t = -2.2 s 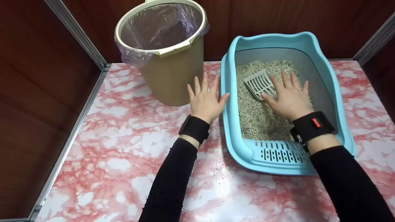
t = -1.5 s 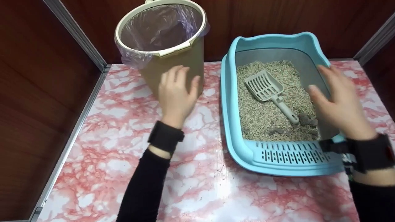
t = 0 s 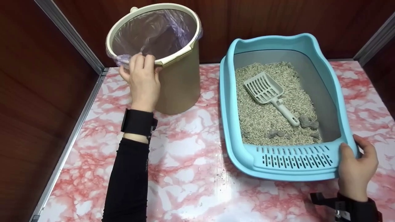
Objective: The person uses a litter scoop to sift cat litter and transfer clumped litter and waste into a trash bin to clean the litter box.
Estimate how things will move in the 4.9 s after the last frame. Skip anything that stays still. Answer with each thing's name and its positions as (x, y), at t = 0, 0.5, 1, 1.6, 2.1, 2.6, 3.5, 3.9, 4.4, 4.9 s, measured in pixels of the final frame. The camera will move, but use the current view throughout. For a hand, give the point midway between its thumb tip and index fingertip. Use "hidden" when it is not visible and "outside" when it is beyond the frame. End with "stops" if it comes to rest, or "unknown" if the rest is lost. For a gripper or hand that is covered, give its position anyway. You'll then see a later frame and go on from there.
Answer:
beige trash bin with purple liner: (160, 60) (172, 75) (178, 86) stops
grey slotted litter scoop: (269, 94) (269, 94) (269, 94) (269, 94) (268, 94) (268, 92) hidden hidden (298, 132) (289, 122)
left hand: (160, 63) (171, 89) (173, 110) (175, 106) (175, 107) (174, 108) stops
right hand: (351, 138) (351, 138) (352, 139) (335, 105) (288, 111) (288, 106) unknown

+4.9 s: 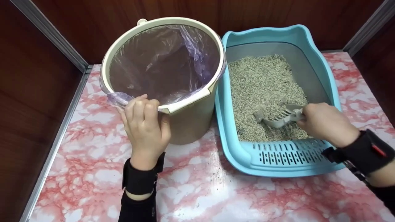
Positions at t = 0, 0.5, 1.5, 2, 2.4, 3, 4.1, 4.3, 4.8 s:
grey slotted litter scoop: (285, 117) (271, 95) (266, 74) (270, 66) (272, 64) (270, 65) (267, 69) stops
right hand: (303, 122) (285, 102) (280, 92) (284, 85) (287, 84) (283, 84) (280, 87) (281, 88) (285, 86)

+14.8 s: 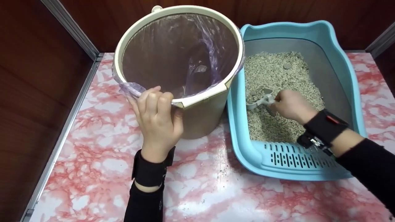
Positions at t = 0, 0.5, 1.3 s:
grey slotted litter scoop: (260, 101) (262, 96) (272, 76)
right hand: (274, 107) (278, 104) (292, 93)

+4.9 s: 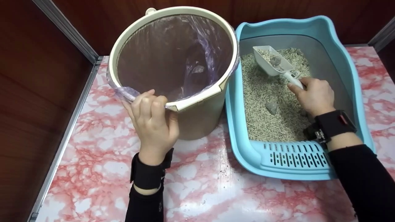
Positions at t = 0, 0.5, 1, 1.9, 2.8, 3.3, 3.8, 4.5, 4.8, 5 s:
right hand: (296, 86) (298, 86) (300, 83) (298, 82) (300, 84) (301, 81) (298, 82) (299, 85) (300, 83) (301, 81)

